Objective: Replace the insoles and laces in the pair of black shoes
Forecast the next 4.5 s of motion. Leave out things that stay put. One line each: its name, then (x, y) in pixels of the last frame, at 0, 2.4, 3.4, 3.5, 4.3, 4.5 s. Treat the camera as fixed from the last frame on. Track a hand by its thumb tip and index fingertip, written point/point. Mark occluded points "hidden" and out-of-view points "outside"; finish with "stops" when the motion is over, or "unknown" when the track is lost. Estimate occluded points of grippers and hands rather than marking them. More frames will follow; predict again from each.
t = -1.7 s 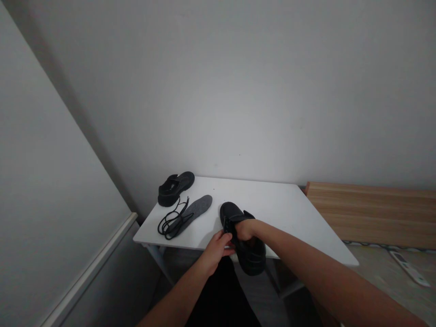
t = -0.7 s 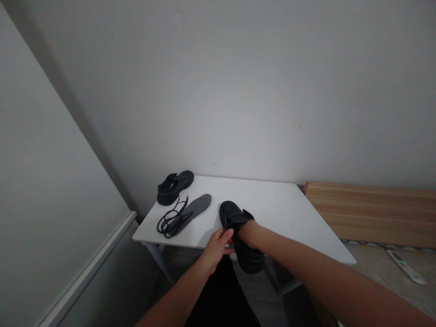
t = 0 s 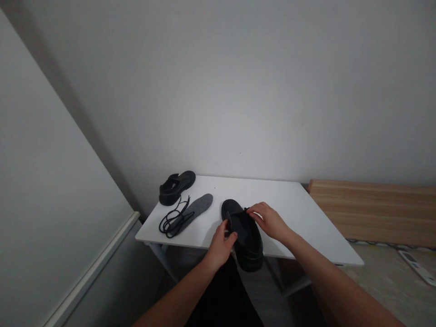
black shoelace: (172, 217) (172, 217) (172, 217) (172, 217) (178, 204) (164, 181)
left hand: (235, 232)/(232, 219) (250, 268)/(247, 256) (230, 236)/(236, 216) (230, 236)/(238, 216) (173, 199)/(174, 201) (151, 166)/(152, 165)
right hand: (253, 214)/(246, 214) (243, 241)/(243, 244) (244, 228)/(238, 223) (246, 226)/(241, 219) (258, 251)/(254, 244) (262, 256)/(258, 248)

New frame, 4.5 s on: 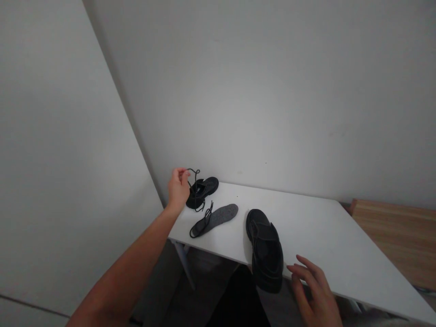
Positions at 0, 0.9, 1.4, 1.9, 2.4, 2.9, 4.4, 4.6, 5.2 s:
black shoelace: (196, 186) (297, 238) (298, 254) (290, 230) (260, 211) (256, 211) (263, 214) (249, 209) (273, 217)
left hand: (187, 172)/(187, 171) (210, 216)/(210, 227) (184, 224)/(176, 232) (200, 181)/(201, 179) (246, 217)/(243, 217) (247, 222)/(245, 223) (258, 227)/(256, 232) (255, 227)/(256, 231) (253, 205)/(258, 202)

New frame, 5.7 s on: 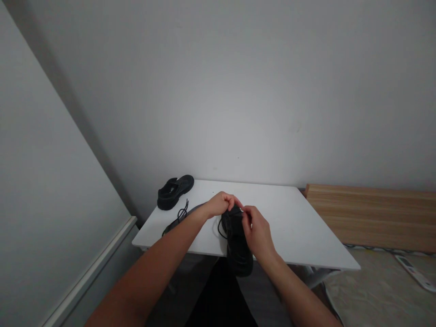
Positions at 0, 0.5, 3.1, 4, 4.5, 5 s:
black shoelace: (226, 223) (246, 209) (268, 204) (268, 200) (267, 197) (259, 190)
left hand: (231, 208)/(230, 211) (229, 209)/(228, 201) (242, 215)/(240, 203) (235, 234)/(236, 234) (233, 232)/(233, 231) (241, 235)/(234, 232)
right hand: (245, 215)/(240, 212) (262, 202)/(258, 197) (327, 176)/(321, 176) (311, 170)/(305, 169) (310, 164)/(304, 162) (298, 152)/(292, 151)

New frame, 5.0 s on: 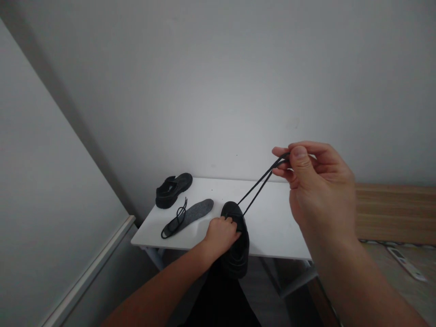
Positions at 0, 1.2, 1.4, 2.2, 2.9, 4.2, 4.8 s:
black shoelace: (259, 187) (240, 210) (242, 212) (222, 215) (228, 217) (224, 222) (238, 210)
left hand: (240, 232)/(234, 229) (170, 196)/(171, 195) (170, 199)/(171, 198) (197, 208)/(198, 203) (217, 219)/(221, 219) (222, 219)/(223, 218) (226, 212)/(225, 214)
right hand: (297, 149)/(291, 148) (324, 177)/(324, 177) (292, 195)/(293, 191) (246, 218)/(242, 220) (242, 221)/(238, 222) (230, 217)/(228, 219) (239, 203)/(241, 204)

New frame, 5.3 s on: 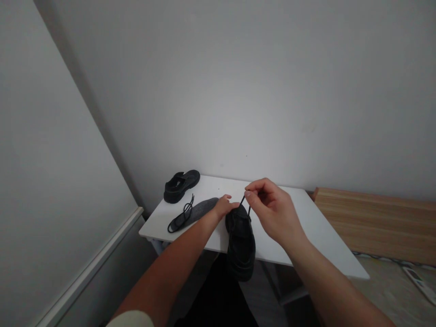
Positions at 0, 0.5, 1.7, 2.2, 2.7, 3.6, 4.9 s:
black shoelace: (244, 207) (249, 211) (246, 206) (249, 209) (252, 205) (243, 193) (257, 195)
right hand: (248, 193)/(247, 193) (255, 197)/(256, 199) (253, 195)/(247, 194) (261, 195)/(255, 196) (272, 179)/(272, 177) (255, 173)/(257, 174) (275, 172)/(278, 173)

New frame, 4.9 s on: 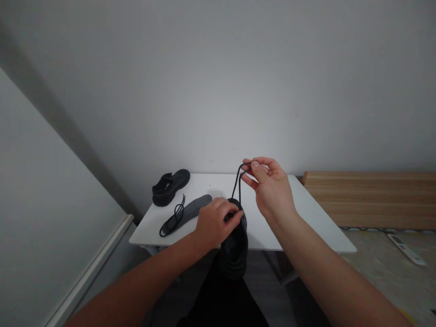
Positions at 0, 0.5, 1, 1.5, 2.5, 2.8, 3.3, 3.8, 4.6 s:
black shoelace: (238, 187) (234, 200) (237, 212) (230, 214) (234, 216) (234, 216) (233, 217) (231, 217) (225, 216)
left hand: (241, 213)/(236, 211) (216, 180)/(215, 173) (209, 221)/(214, 219) (212, 219)/(216, 217) (222, 220)/(224, 221) (223, 220)/(225, 221) (222, 222)/(227, 221) (224, 231)/(229, 212) (224, 232)/(225, 211)
right hand: (252, 161)/(255, 162) (267, 164)/(271, 165) (274, 200)/(276, 196) (252, 219)/(250, 221) (248, 220)/(245, 222) (248, 220)/(244, 222) (248, 222)/(243, 223) (243, 224)/(238, 222) (231, 217)/(229, 218)

